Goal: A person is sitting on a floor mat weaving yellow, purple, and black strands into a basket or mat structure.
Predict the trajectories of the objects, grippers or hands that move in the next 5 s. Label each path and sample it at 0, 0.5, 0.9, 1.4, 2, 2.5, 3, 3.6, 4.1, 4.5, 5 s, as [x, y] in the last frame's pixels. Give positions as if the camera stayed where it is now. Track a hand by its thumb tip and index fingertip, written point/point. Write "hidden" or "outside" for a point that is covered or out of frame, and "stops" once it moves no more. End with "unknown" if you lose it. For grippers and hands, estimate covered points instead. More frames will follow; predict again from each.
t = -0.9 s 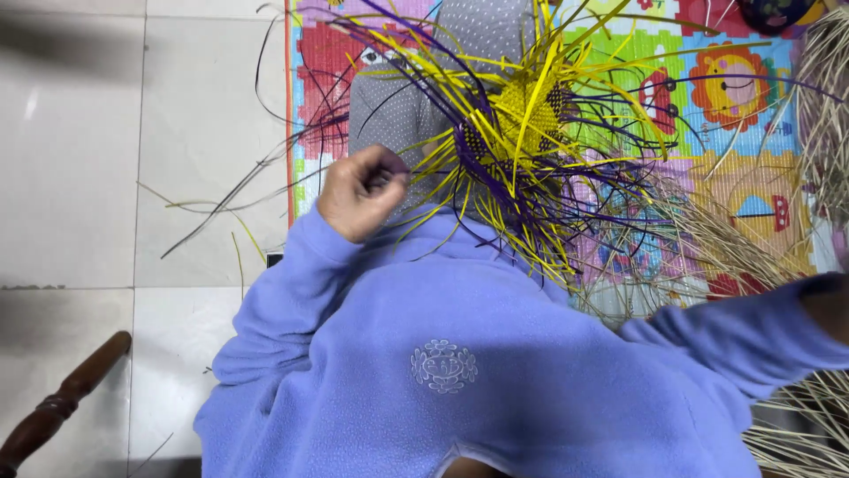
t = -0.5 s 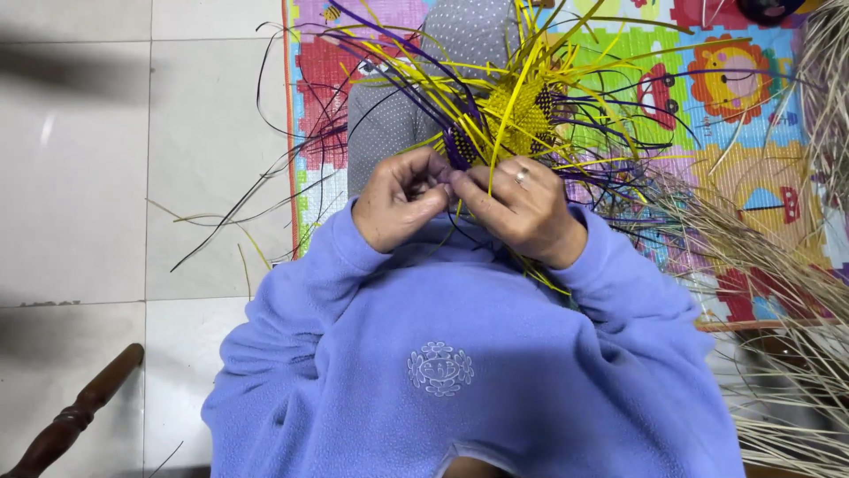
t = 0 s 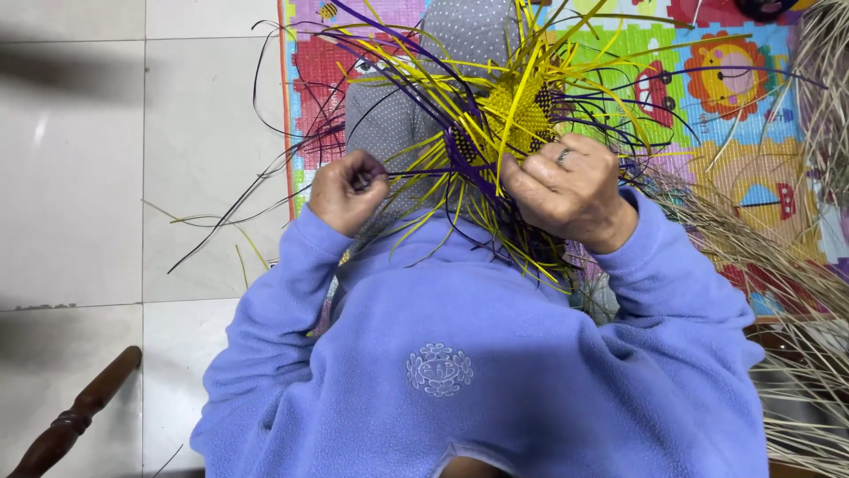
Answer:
yellow and purple woven piece: [508, 126] [508, 126] [508, 126] [508, 126] [508, 126] [508, 126] [513, 109] [492, 136] [486, 137] [489, 130] [495, 134]
long purple strand: [444, 171] [440, 178] [466, 183] [467, 193] [561, 173] [601, 151] [455, 142] [445, 124] [424, 133] [438, 120] [444, 131]
left hand: [382, 181]/[382, 180] [301, 184]/[297, 183] [462, 190]/[464, 184] [447, 187]/[455, 204] [461, 238]/[463, 247] [393, 246]/[401, 255] [449, 153]/[446, 153] [420, 145]/[419, 137] [375, 169]/[376, 166] [366, 171]/[365, 170] [371, 172]/[370, 171]
right hand: [507, 169]/[508, 169] [565, 163]/[560, 166] [480, 182]/[486, 185] [480, 201]/[475, 194] [679, 92]/[678, 90] outside [468, 152]/[460, 141] [469, 113]/[471, 106] [466, 105]/[477, 102] [510, 74]/[522, 72] [513, 107]/[512, 90]

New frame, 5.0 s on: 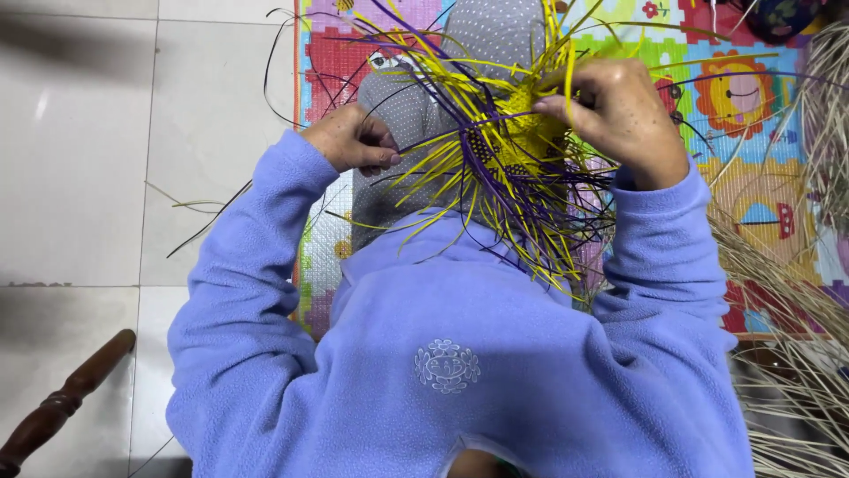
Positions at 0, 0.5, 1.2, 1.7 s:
long purple strand: [471, 127] [466, 128] [479, 119] [490, 109]
left hand: [392, 164]/[391, 163] [386, 163]/[390, 160] [420, 150]/[410, 122] [470, 122]/[470, 119]
right hand: [544, 108]/[545, 91] [525, 105]/[532, 95] [511, 104]/[522, 101] [513, 105]/[519, 99]

